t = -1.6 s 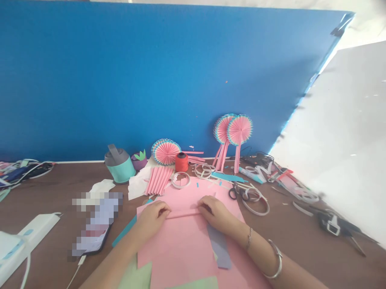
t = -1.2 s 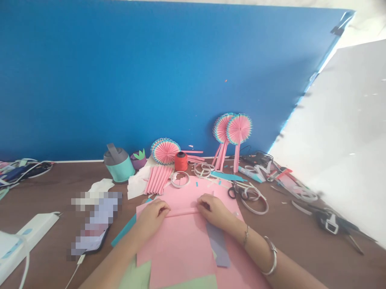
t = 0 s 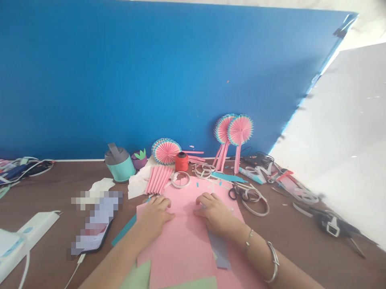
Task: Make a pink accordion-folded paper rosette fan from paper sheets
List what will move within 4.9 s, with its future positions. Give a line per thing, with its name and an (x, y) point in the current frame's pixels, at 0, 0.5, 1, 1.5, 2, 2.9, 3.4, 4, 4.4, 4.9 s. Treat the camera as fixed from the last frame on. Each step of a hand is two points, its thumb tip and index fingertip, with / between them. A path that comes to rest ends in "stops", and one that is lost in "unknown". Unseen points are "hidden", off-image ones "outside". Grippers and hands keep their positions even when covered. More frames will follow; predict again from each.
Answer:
pink accordion-folded paper with blue edges: (183, 210) (179, 192) (182, 194) (186, 209) (185, 212) (183, 210) (183, 210) (184, 209) (182, 210) (175, 193)
left hand: (164, 214)/(176, 220) (171, 209)/(177, 210) (168, 203)/(174, 197) (173, 217)/(177, 223) (169, 217)/(174, 220) (167, 211)/(171, 217) (166, 212)/(170, 219) (169, 217)/(186, 216) (156, 215)/(167, 223) (182, 208)/(183, 209)
right hand: (204, 215)/(195, 217) (201, 206)/(194, 206) (200, 218)/(188, 212) (201, 215)/(195, 217) (201, 210)/(198, 214) (199, 206)/(201, 210) (199, 206)/(201, 210) (199, 213)/(188, 215) (206, 214)/(199, 217) (196, 212)/(189, 210)

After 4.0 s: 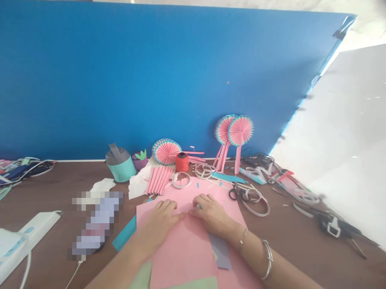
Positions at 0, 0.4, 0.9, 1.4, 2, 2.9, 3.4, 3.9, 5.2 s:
pink accordion-folded paper with blue edges: (185, 210) (182, 210) (176, 194) (186, 196) (184, 213) (182, 212) (182, 212) (182, 211) (172, 198)
left hand: (170, 217)/(186, 216) (156, 216)/(168, 223) (182, 208)/(184, 210) (169, 206)/(177, 201) (171, 218)/(175, 224) (165, 211)/(167, 216) (164, 211)/(167, 216) (165, 212)/(178, 211) (178, 205)/(179, 214)
right hand: (200, 214)/(189, 215) (206, 215)/(200, 218) (197, 213)/(189, 211) (198, 214)/(189, 205) (201, 218)/(198, 220) (200, 207)/(200, 213) (199, 206)/(200, 213) (200, 213)/(187, 211) (192, 218)/(183, 215)

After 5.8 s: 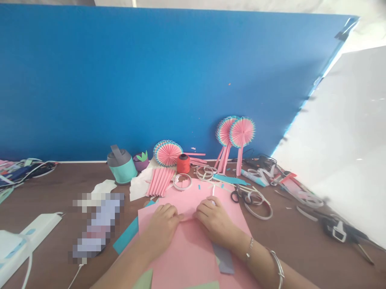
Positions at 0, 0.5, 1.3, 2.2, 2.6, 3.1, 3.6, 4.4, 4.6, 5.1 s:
pink accordion-folded paper with blue edges: (188, 214) (183, 218) (183, 216) (182, 216) (187, 180) (176, 181) (186, 192) (201, 197) (198, 203) (196, 202)
left hand: (175, 220)/(183, 222) (171, 219)/(175, 227) (167, 217)/(169, 222) (152, 220)/(167, 226) (165, 198)/(168, 196) (184, 188)/(186, 193) (187, 199)/(188, 207) (195, 209)/(198, 202) (196, 209)/(198, 215) (197, 212)/(197, 200)
right hand: (200, 215)/(195, 219) (202, 219)/(192, 219) (200, 211)/(201, 215) (206, 219)/(199, 221) (208, 196)/(201, 194) (191, 203)/(185, 202) (188, 200)/(187, 214) (194, 206)/(192, 198) (204, 193)/(203, 197) (212, 187)/(211, 191)

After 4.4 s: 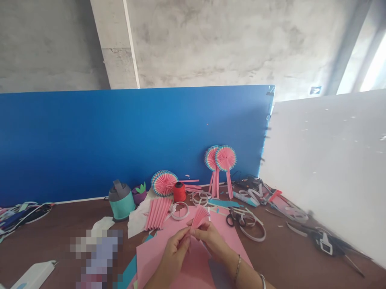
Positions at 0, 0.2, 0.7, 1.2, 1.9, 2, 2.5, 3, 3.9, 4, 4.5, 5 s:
pink accordion-folded paper with blue edges: (196, 222) (193, 229) (193, 229) (191, 226) (194, 227) (193, 228) (190, 235) (189, 240) (192, 233) (192, 233) (190, 226) (188, 222)
pink accordion-folded paper with blue edges: (157, 214) (157, 214) (157, 214) (157, 214) (159, 210) (159, 209) (157, 202) (188, 214) (190, 210) (190, 210) (189, 209) (187, 209)
left hand: (191, 236)/(194, 229) (192, 235)/(195, 243) (193, 238)/(193, 228) (185, 230)/(187, 228) (152, 227)/(151, 214) (147, 225)/(149, 215) (159, 216)/(152, 219) (180, 237)/(188, 238) (194, 256)/(188, 233) (193, 255)/(188, 234) (180, 235)/(184, 241) (173, 229)/(177, 225)
right hand: (190, 231)/(188, 225) (198, 218)/(198, 222) (205, 211)/(205, 215) (202, 213)/(205, 221) (201, 212)/(205, 221) (200, 213)/(205, 222) (199, 215)/(204, 227) (196, 218)/(199, 223) (203, 211)/(204, 216) (203, 212)/(204, 215) (198, 219)/(199, 217) (202, 220)/(204, 218)

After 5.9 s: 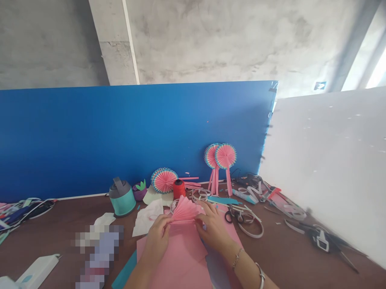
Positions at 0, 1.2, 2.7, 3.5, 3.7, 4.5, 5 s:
pink accordion-folded paper with blue edges: (183, 222) (180, 227) (173, 233) (171, 229) (170, 229) stops
pink accordion-folded paper with blue edges: (185, 210) (179, 221) (170, 226) (170, 223) (169, 222) (177, 208) (186, 214)
left hand: (169, 223)/(176, 223) (173, 223)/(168, 205) (176, 223)/(175, 219) (164, 213)/(165, 216) (163, 213)/(163, 215) unknown
right hand: (200, 221)/(196, 224) (190, 237)/(191, 249) (187, 236)/(179, 239) (186, 237)/(182, 239) (187, 236)/(182, 235) (192, 222)/(191, 229) (190, 226)/(185, 217)

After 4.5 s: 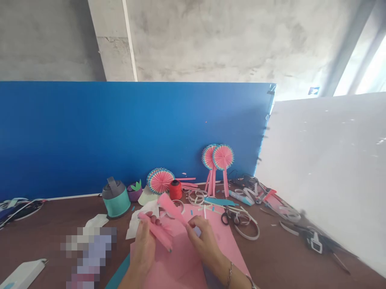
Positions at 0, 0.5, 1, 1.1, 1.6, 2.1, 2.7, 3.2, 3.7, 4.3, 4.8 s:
pink accordion-folded paper with blue edges: (164, 230) (163, 229) (167, 234) (167, 235) (167, 236) (158, 254) (160, 250) (167, 257) (169, 252) (167, 256) (168, 257)
pink accordion-folded paper with blue edges: (173, 210) (183, 216) (182, 215) (182, 215) (182, 215) (182, 215) (182, 215) (182, 215) (183, 216) (176, 219) (176, 219)
right hand: (188, 224)/(187, 231) (186, 228)/(182, 219) (181, 250)/(175, 225) (182, 249)/(173, 228) (179, 252)/(170, 251) (179, 234)/(173, 236) (219, 213)/(217, 218) (222, 213)/(217, 214) (186, 231)/(195, 218) (199, 205)/(195, 204) (198, 202)/(192, 200)

